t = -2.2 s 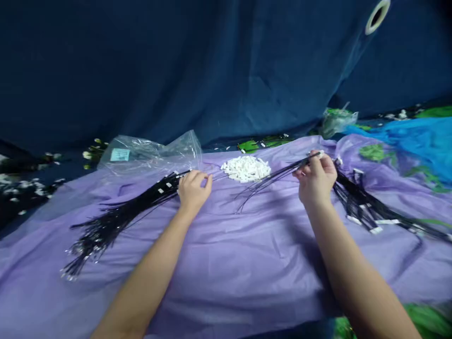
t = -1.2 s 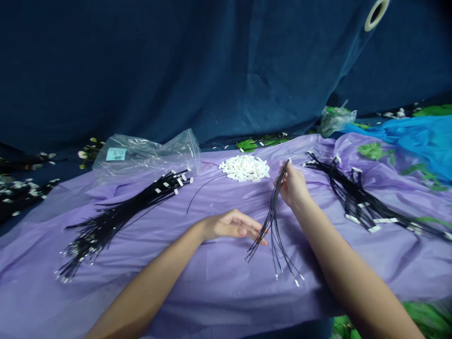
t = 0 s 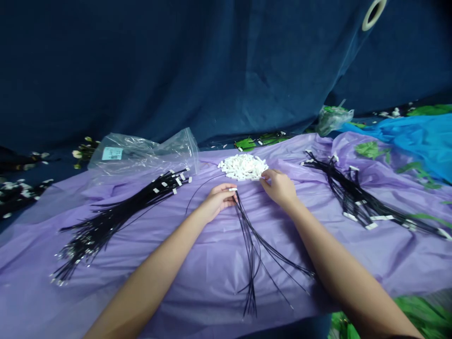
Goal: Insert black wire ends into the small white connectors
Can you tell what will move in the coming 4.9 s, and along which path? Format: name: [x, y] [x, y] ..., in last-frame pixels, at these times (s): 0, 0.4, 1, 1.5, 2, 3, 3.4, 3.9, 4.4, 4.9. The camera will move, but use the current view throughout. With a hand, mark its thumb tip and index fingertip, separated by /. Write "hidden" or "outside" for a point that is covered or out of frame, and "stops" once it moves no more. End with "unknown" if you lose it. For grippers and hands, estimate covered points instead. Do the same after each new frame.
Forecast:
small bundle of black wires: [251, 240] [251, 245] [249, 250] [250, 259] [246, 260] [237, 264] [238, 264] [238, 260] [242, 257] [244, 260]
small white connector: hidden hidden [253, 179] [239, 186] [239, 185] [234, 187] stops
left hand: [238, 192]/[237, 188] [234, 191]/[234, 190] [227, 197]/[226, 197] [232, 200]/[236, 199] [232, 201]/[236, 199] [235, 183]/[234, 190] [231, 182]/[232, 188] [229, 181]/[230, 188] [231, 181]/[231, 188] [233, 181]/[232, 188]
right hand: [262, 179]/[260, 178] [261, 181]/[259, 181] [255, 183]/[250, 177] [242, 192]/[237, 184] [242, 192]/[238, 183] [227, 215]/[232, 216] [226, 218]/[233, 224] [227, 210]/[237, 218] [227, 203]/[234, 215] [225, 212]/[227, 212]

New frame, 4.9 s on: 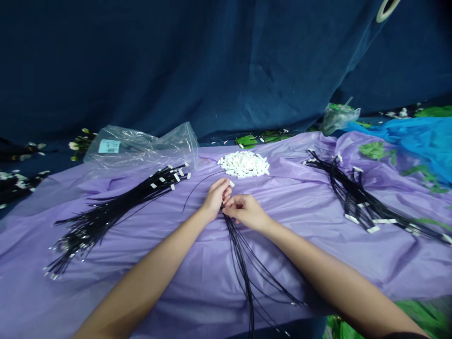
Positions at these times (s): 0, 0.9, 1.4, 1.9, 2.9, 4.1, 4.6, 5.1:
left hand: [233, 179]/[232, 186] [234, 180]/[234, 188] [233, 179]/[231, 188] [235, 178]/[231, 187] [241, 185]/[240, 190] [240, 185]/[238, 193] stops
right hand: [223, 211]/[225, 211] [230, 202]/[234, 207] [271, 172]/[265, 167] [307, 146]/[298, 149] [247, 184]/[244, 185] [247, 185]/[245, 187] [245, 188]/[244, 190] [244, 188]/[244, 190]

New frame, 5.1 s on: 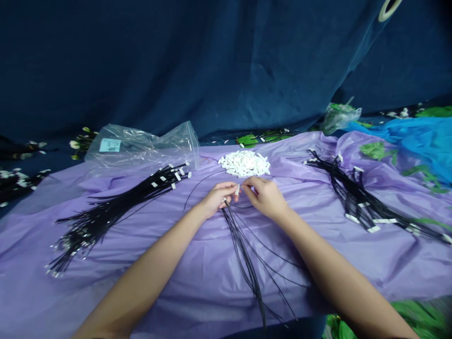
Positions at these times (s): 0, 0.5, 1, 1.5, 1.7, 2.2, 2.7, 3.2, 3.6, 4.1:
right hand: [244, 187]/[244, 189] [243, 187]/[242, 186] [230, 212]/[235, 214] [230, 205]/[235, 212] [231, 200]/[234, 205] [280, 158]/[262, 163] [306, 147]/[299, 151] [246, 184]/[246, 185] stops

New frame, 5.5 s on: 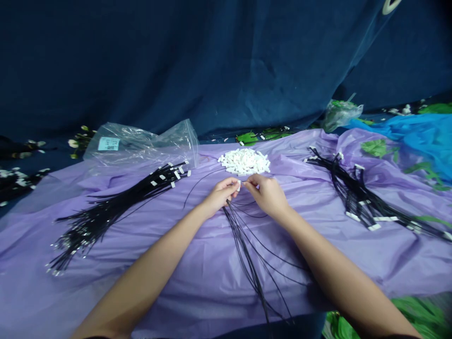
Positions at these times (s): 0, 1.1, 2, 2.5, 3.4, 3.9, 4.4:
right hand: [245, 183]/[247, 186] [248, 184]/[248, 186] [247, 183]/[249, 189] [245, 184]/[248, 189] [245, 185]/[245, 184] [244, 186]/[245, 186] [246, 183]/[246, 177]

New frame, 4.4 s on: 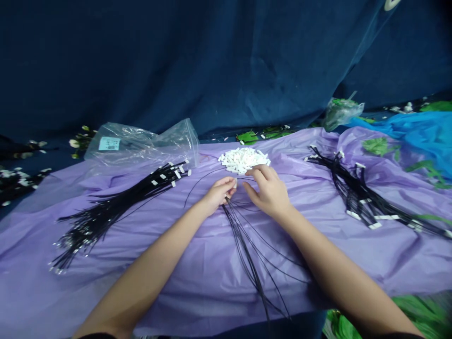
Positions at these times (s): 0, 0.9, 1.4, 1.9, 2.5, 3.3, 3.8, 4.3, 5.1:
right hand: [246, 182]/[246, 176] [244, 205]/[238, 201] [269, 157]/[264, 164] [251, 177]/[253, 184] [251, 183]/[249, 188] [245, 184]/[243, 181] [242, 185]/[242, 186] [241, 185]/[241, 180] [236, 207]/[239, 212]

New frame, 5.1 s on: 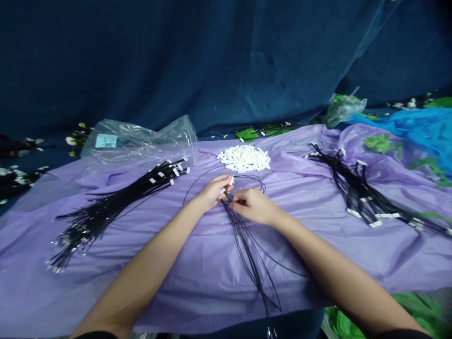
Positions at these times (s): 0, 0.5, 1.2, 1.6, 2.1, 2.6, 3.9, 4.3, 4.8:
right hand: [235, 206]/[238, 211] [254, 172]/[246, 173] [287, 150]/[279, 164] [248, 174]/[251, 181] [247, 176]/[250, 181] [248, 176]/[251, 183] [243, 182]/[243, 183] [244, 182]/[245, 181] [239, 211]/[238, 205]

